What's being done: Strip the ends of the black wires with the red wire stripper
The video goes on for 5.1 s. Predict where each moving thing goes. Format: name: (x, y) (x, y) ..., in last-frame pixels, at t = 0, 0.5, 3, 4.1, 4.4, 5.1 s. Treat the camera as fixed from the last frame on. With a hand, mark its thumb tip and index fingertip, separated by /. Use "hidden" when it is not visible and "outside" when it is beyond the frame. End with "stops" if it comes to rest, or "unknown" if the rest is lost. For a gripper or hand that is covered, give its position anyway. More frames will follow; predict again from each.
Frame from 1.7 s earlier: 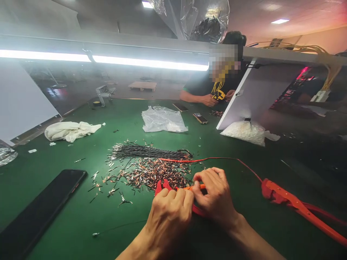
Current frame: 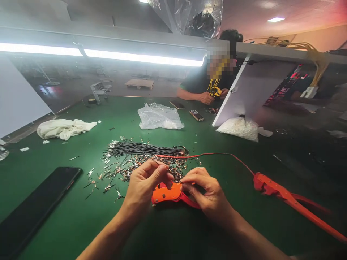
red and orange wire stripper: (177, 194) (177, 192) (192, 179) (200, 166) (199, 165) (203, 166)
black wire with metal terminal: (171, 181) (102, 158) hidden (129, 183) (127, 184) (112, 196)
left hand: (167, 165)/(166, 170) (147, 155)/(146, 157) unknown
right hand: (184, 184)/(181, 185) (192, 205)/(185, 186) (201, 214)/(178, 199) (201, 188)/(185, 168) (199, 183)/(184, 165) (210, 188)/(186, 177)

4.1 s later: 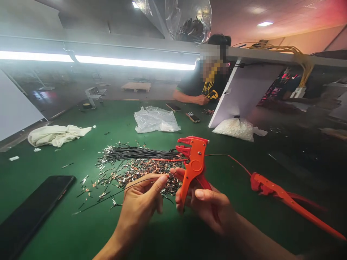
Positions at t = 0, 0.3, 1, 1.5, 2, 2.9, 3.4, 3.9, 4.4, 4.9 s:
red and orange wire stripper: (195, 170) (195, 168) (199, 170) (188, 182) (188, 181) (187, 182) (187, 180) (187, 178) (194, 190) (191, 190)
black wire with metal terminal: (123, 191) (120, 193) (104, 207) (109, 212) (112, 221) (113, 223) (121, 223) (119, 215) (143, 168) (154, 170)
left hand: (168, 174)/(169, 183) (164, 180)/(161, 206) (159, 181)/(161, 183) (168, 191)/(167, 185) (171, 203)/(170, 192) (169, 201)/(171, 193) (180, 206)/(178, 190) (170, 195)/(172, 190) (142, 170)/(146, 174) (145, 172)/(149, 175)
right hand: (197, 193)/(180, 173) (195, 187)/(180, 169) (206, 192)/(182, 182) (197, 208)/(173, 198) (198, 207)/(174, 195) (197, 207)/(174, 199) (189, 191)/(184, 206) (188, 186)/(186, 203) (202, 209)/(179, 207) (203, 215)/(178, 214)

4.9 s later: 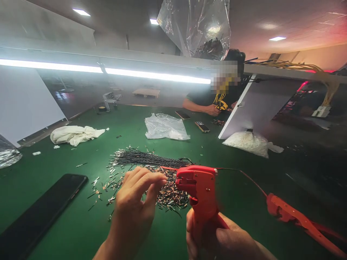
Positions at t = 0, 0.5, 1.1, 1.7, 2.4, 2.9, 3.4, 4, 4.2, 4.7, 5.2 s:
red and orange wire stripper: (205, 206) (207, 211) (210, 212) (211, 204) (207, 211) (209, 214) (212, 212) (204, 211) (202, 209) (206, 213) (209, 222)
black wire with metal terminal: (168, 180) (170, 186) (170, 184) (170, 184) (170, 193) (168, 196) (170, 191) (171, 187) (169, 187) (171, 192) (170, 197)
left hand: (159, 180)/(164, 184) (160, 180)/(166, 189) (161, 180)/(167, 188) (166, 186)/(171, 188) (165, 191)/(166, 205) (164, 197)/(162, 211) (167, 191)/(170, 200) (166, 189)/(169, 194) (164, 188)/(168, 193) (168, 188)/(168, 199) (168, 193)/(164, 208)
right hand: (220, 236)/(190, 230) (215, 240)/(191, 238) (215, 240)/(196, 241) (215, 223)/(205, 229) (213, 241)/(191, 244) (211, 240)/(196, 244) (212, 239)/(209, 258) (217, 239)/(192, 240) (219, 243)/(188, 243) (216, 244)/(190, 244) (208, 259)/outside

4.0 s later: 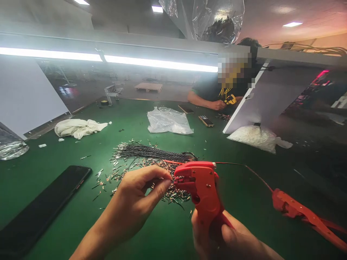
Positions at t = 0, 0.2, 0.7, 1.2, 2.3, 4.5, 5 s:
red and orange wire stripper: (208, 204) (206, 203) (211, 207) (213, 216) (216, 179) (182, 202) (186, 200)
black wire with metal terminal: (173, 180) (171, 180) (174, 185) (173, 190) hidden (163, 256) (142, 214)
left hand: (168, 181)/(172, 187) (167, 181)/(170, 186) (171, 181)/(171, 192) (171, 186)/(167, 201) (160, 173)/(166, 175) outside (186, 203)/(190, 212)
right hand: (222, 233)/(195, 232) (224, 237)/(191, 234) (221, 238)/(193, 236) (212, 252)/(200, 255) (212, 193)/(203, 193) (191, 213)/(192, 193) (207, 181)/(202, 182)

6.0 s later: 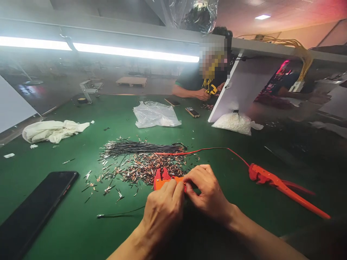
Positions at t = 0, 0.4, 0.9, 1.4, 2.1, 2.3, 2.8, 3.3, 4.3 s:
red and orange wire stripper: (176, 181) (176, 181) (176, 181) (176, 181) (176, 181) (177, 186) (192, 157) (185, 165) (190, 160)
black wire with metal terminal: (140, 209) (140, 211) (135, 222) (138, 203) (105, 194) (108, 194) (107, 201) (108, 210) (132, 209)
left hand: (179, 189)/(183, 193) (172, 194)/(182, 197) (171, 196)/(182, 200) (169, 186)/(176, 178) (143, 168)/(145, 169) (144, 166)/(146, 164) (143, 167)/(146, 164) (149, 176)/(159, 165) (168, 187)/(170, 183)
right hand: (190, 182)/(185, 186) (189, 179)/(185, 183) (197, 166)/(193, 168) (185, 180)/(176, 172) (187, 199)/(185, 162) (194, 203)/(189, 182) (206, 186)/(191, 169) (191, 183)/(180, 184) (209, 203)/(182, 178)

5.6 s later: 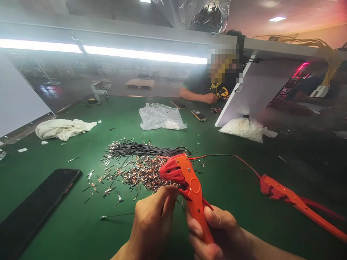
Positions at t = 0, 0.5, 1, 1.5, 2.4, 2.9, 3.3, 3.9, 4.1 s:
red and orange wire stripper: (195, 189) (191, 177) (197, 190) (202, 183) (198, 192) (195, 196) (195, 200) stops
black wire with metal terminal: (133, 213) (124, 209) (124, 209) (141, 208) (117, 201) (98, 204) (101, 204) stops
left hand: (171, 194)/(178, 193) (164, 187)/(169, 184) (168, 197)/(171, 187) (205, 244)/(183, 192) (158, 188)/(164, 185) (144, 181)/(152, 178) (147, 181)/(154, 180) (148, 181)/(158, 182) (146, 181)/(158, 184)
right hand: (206, 207)/(198, 231) (204, 192)/(186, 209) (214, 234)/(184, 222) (212, 232)/(182, 209) (210, 240)/(183, 216) (208, 243)/(182, 224) (205, 241)/(183, 228) (203, 244)/(184, 230) (203, 242)/(189, 234)

